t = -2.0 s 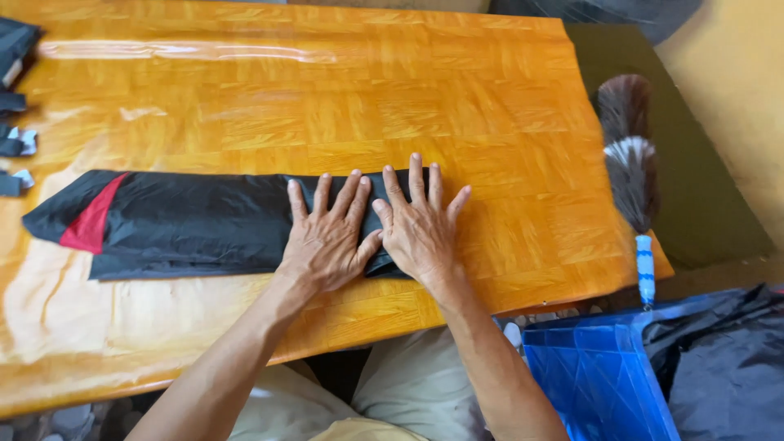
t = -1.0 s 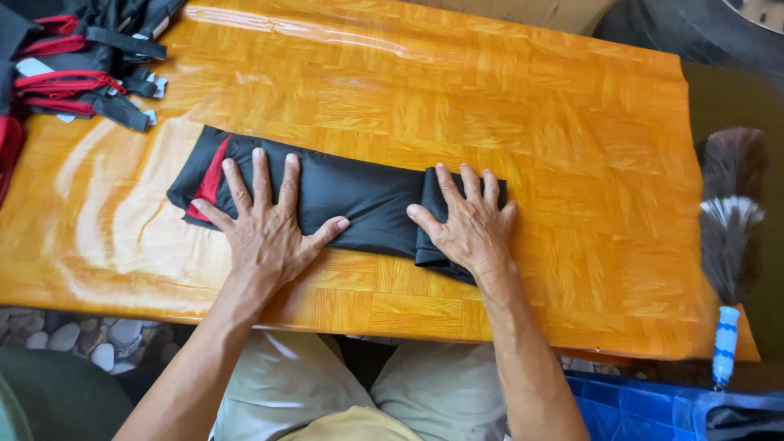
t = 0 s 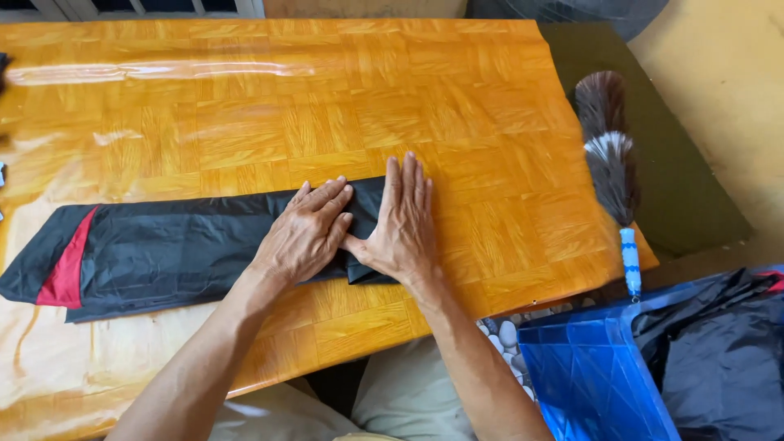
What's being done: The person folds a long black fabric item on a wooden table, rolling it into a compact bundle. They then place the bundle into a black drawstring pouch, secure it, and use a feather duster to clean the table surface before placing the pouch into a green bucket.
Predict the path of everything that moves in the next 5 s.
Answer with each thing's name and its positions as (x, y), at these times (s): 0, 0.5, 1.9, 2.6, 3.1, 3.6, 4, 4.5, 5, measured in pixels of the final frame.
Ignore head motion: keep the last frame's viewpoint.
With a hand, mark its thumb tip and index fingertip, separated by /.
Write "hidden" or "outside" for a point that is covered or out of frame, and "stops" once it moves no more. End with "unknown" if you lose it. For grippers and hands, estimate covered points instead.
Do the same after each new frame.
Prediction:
black fabric garment with red patch: (227, 249) (223, 249) (261, 235) (327, 228) stops
left hand: (352, 218)/(354, 184) (351, 214)/(353, 185) (218, 224)/(172, 234) (246, 273)/(278, 209) (302, 280)/(307, 209) (363, 257)/(358, 199) (338, 239)/(338, 193) (347, 260)/(346, 205) (346, 261)/(345, 200)
right hand: (346, 240)/(390, 160) (341, 236)/(358, 176) (336, 232)/(350, 184) (351, 245)/(348, 183) (362, 252)/(348, 184) (357, 254)/(351, 179) (349, 233)/(355, 177) (350, 223)/(358, 173) (354, 219)/(358, 173)

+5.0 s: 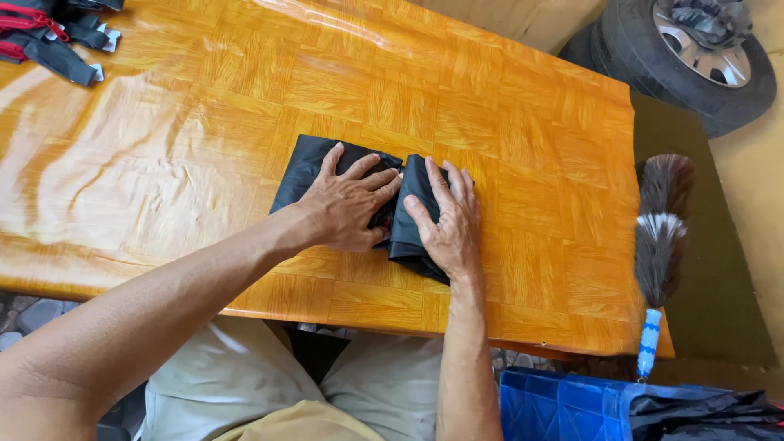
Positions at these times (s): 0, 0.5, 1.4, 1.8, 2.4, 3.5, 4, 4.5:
black fabric garment with red patch: (380, 202) (380, 203) (379, 204) (374, 202) (377, 204) (354, 184) (322, 187) (309, 190)
left hand: (384, 234)/(402, 180) (386, 226)/(402, 170) (384, 211)/(395, 167) (386, 251)/(399, 167) (406, 236)/(408, 183) (334, 205)/(344, 173) (303, 199)/(306, 157) (280, 160)/(284, 140)
right hand: (408, 198)/(426, 158) (417, 192)/(421, 160) (416, 190)/(419, 158) (419, 189)/(420, 159) (422, 198)/(453, 157) (378, 124)/(360, 127) (318, 117)/(328, 135) (293, 122)/(321, 139)

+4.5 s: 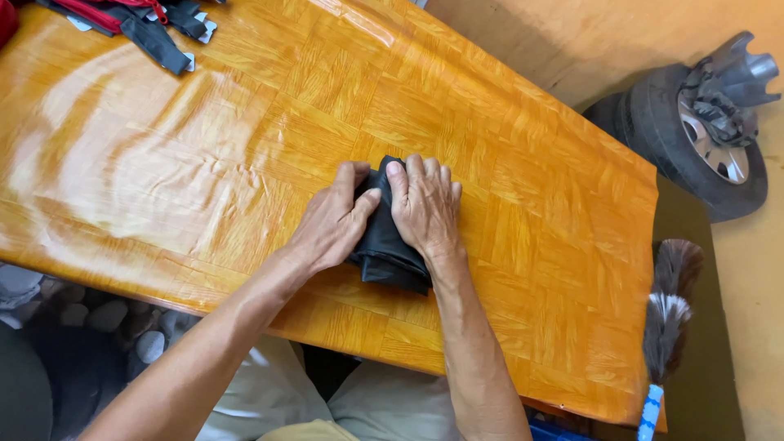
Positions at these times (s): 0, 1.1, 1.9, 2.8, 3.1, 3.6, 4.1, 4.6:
black fabric garment with red patch: (390, 230) (444, 299) (450, 291) (460, 312) (432, 256) (432, 251) (438, 255) (473, 286)
left hand: (375, 199)/(375, 177) (443, 310)/(416, 259) (450, 304)/(419, 258) (451, 272)/(429, 255) (429, 211)/(405, 176) (404, 196)/(394, 206) (417, 228)/(404, 195) (499, 240)/(467, 247)
right hand: (393, 164)/(404, 179) (495, 269)/(494, 268) (485, 354)/(550, 285) (418, 264)/(449, 255) (458, 239)/(487, 215) (415, 230)/(446, 201) (394, 303)/(433, 242) (479, 294)/(485, 265)

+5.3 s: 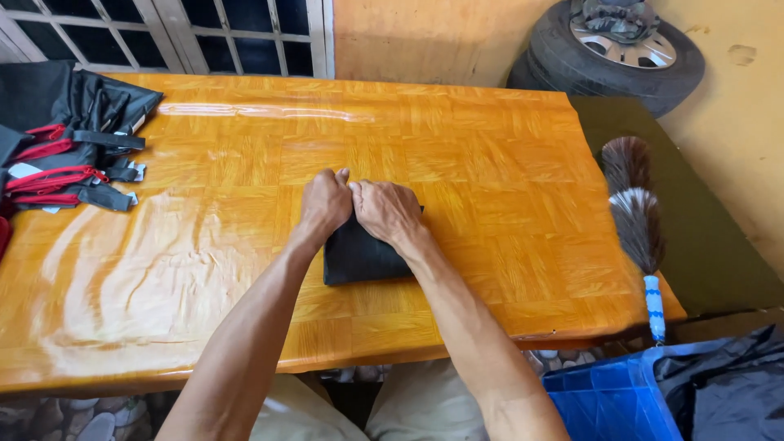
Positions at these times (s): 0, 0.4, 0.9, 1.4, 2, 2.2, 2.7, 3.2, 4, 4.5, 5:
black fabric garment with red patch: (368, 243) (364, 239) (380, 241) (363, 234) (363, 223) (357, 227) (351, 206) (355, 215) (351, 244) (354, 280) (328, 238)
left hand: (347, 170)/(340, 190) (344, 176)/(340, 190) (421, 165)/(399, 155) (379, 235)/(317, 193) (364, 180)/(338, 153) (374, 197)/(353, 175) (368, 208)/(323, 165) (369, 214)/(340, 185) (355, 208)/(355, 173) (364, 263)/(336, 235) (333, 243)/(318, 226)
right hand: (351, 186)/(365, 202) (346, 180)/(360, 207) (413, 198)/(394, 177) (403, 208)/(397, 189) (371, 171)/(384, 193) (363, 171)/(382, 199) (384, 169)/(381, 175) (407, 174)/(390, 192) (347, 178)/(354, 188) (335, 213)/(345, 227) (374, 225)/(389, 208)

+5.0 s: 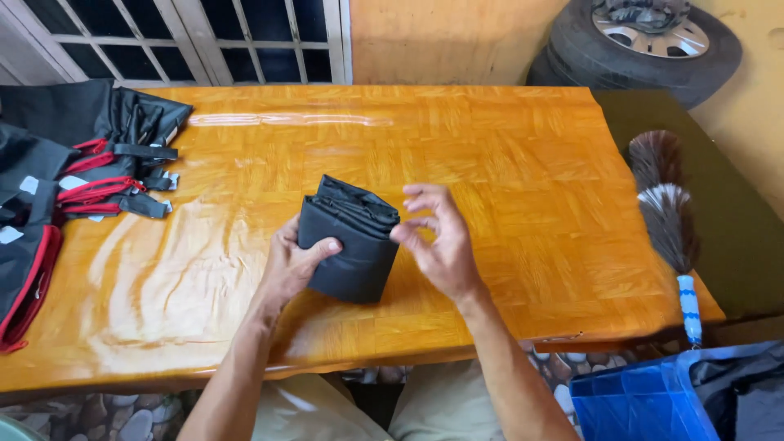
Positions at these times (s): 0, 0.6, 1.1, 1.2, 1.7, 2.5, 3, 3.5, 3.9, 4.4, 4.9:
black fabric garment with red patch: (349, 240) (351, 247) (356, 247) (355, 251) (331, 255) (323, 259) (330, 258) (335, 243) (349, 236) (351, 237) (330, 225)
left hand: (354, 244)/(339, 228) (357, 258)/(333, 245) (356, 265)/(326, 253) (360, 270)/(327, 252) (330, 279)/(323, 254) (318, 273)/(321, 253) (337, 277)/(326, 257) (326, 223)/(301, 189) (311, 215)/(302, 200) (313, 224)/(301, 213) (298, 226)/(290, 227)
right hand: (393, 226)/(407, 209) (368, 252)/(397, 245) (386, 235)/(402, 217) (403, 226)/(393, 233) (305, 280)/(320, 274) (312, 268)/(321, 271) (293, 268)/(311, 242) (316, 199)/(327, 178) (412, 201)/(404, 185) (392, 238)/(377, 217) (337, 277)/(359, 255)

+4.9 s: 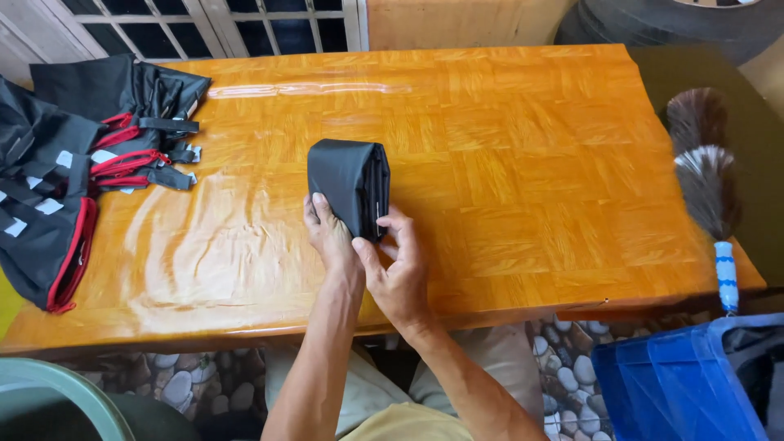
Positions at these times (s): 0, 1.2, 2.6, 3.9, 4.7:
black fabric garment with red patch: (349, 190) (344, 195) (399, 261) (402, 250) (393, 246)
left hand: (318, 191)/(310, 194) (322, 198)/(307, 198) (393, 220)/(369, 199) (403, 197)/(403, 182) (380, 189)/(375, 190)
right hand: (357, 239)/(379, 217) (364, 241)/(384, 236) (424, 172)/(423, 197) (409, 179)/(416, 200) (382, 173)/(398, 200)

